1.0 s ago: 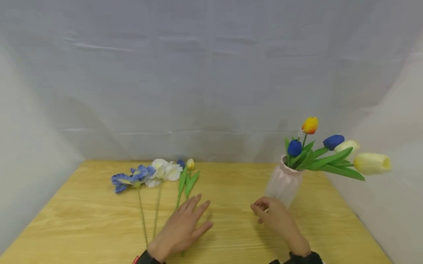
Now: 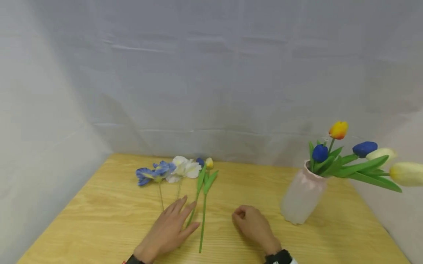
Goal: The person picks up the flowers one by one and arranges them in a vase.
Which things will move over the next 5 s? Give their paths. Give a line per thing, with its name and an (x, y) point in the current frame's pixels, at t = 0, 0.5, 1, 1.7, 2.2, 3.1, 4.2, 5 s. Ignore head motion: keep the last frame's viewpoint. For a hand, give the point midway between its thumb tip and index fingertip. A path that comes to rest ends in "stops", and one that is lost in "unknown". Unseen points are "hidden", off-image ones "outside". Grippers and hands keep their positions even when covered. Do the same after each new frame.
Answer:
pale yellow tulip: (207, 186) (207, 186) (207, 186) (227, 173) (246, 164) (331, 107) (333, 111) (327, 139)
left hand: (193, 209) (178, 212) (175, 213) (185, 211) (199, 209) (222, 207) (234, 208) (231, 210)
right hand: (226, 213) (207, 211) (198, 208) (219, 196) (236, 190) (305, 152) (311, 150) (290, 184)

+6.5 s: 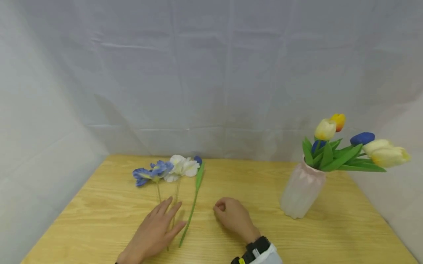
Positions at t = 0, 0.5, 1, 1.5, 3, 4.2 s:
dark blue tulip: (199, 180) (199, 180) (201, 181) (216, 169) (395, 119) (385, 127)
left hand: (180, 209) (168, 211) (167, 211) (181, 211) (226, 206) (236, 205)
right hand: (209, 205) (193, 204) (193, 207) (209, 197) (321, 162) (321, 155)

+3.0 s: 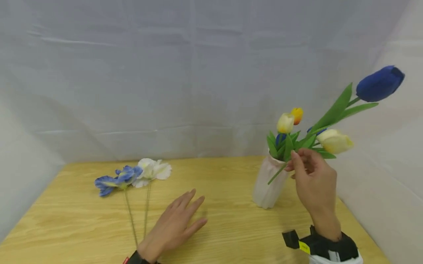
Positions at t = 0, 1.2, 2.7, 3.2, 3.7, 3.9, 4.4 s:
dark blue tulip: (340, 111) (334, 119) (320, 135) stops
left hand: (200, 206) (210, 204) (173, 209) (151, 213) (130, 220) (123, 223) (115, 229)
right hand: (284, 154) (284, 148) (215, 196) (190, 202) (168, 204) (158, 204) (144, 208)

